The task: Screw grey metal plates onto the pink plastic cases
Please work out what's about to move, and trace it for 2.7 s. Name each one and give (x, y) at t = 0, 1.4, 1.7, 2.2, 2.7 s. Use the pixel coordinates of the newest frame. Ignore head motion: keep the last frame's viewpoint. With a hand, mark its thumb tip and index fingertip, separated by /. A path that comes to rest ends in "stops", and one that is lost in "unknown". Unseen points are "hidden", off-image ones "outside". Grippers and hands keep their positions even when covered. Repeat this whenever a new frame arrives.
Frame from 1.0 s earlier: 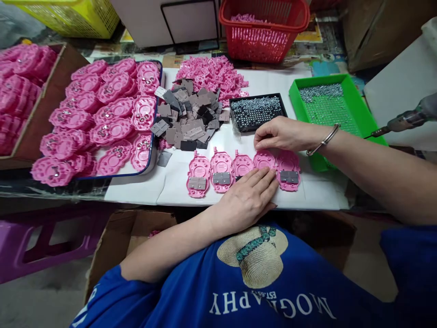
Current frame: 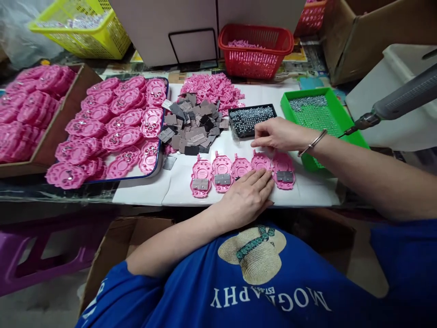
small pink plastic parts: hidden hidden hidden (222, 88) (242, 87)
left hand: (272, 201)/(275, 181) (225, 94)/(228, 93) (222, 78)/(223, 75) (226, 69)/(230, 78) (246, 94)/(242, 89)
right hand: (252, 145)/(260, 145) (239, 88)/(245, 85) (235, 94)/(240, 91) (236, 92)/(241, 89) (239, 76)/(239, 85)

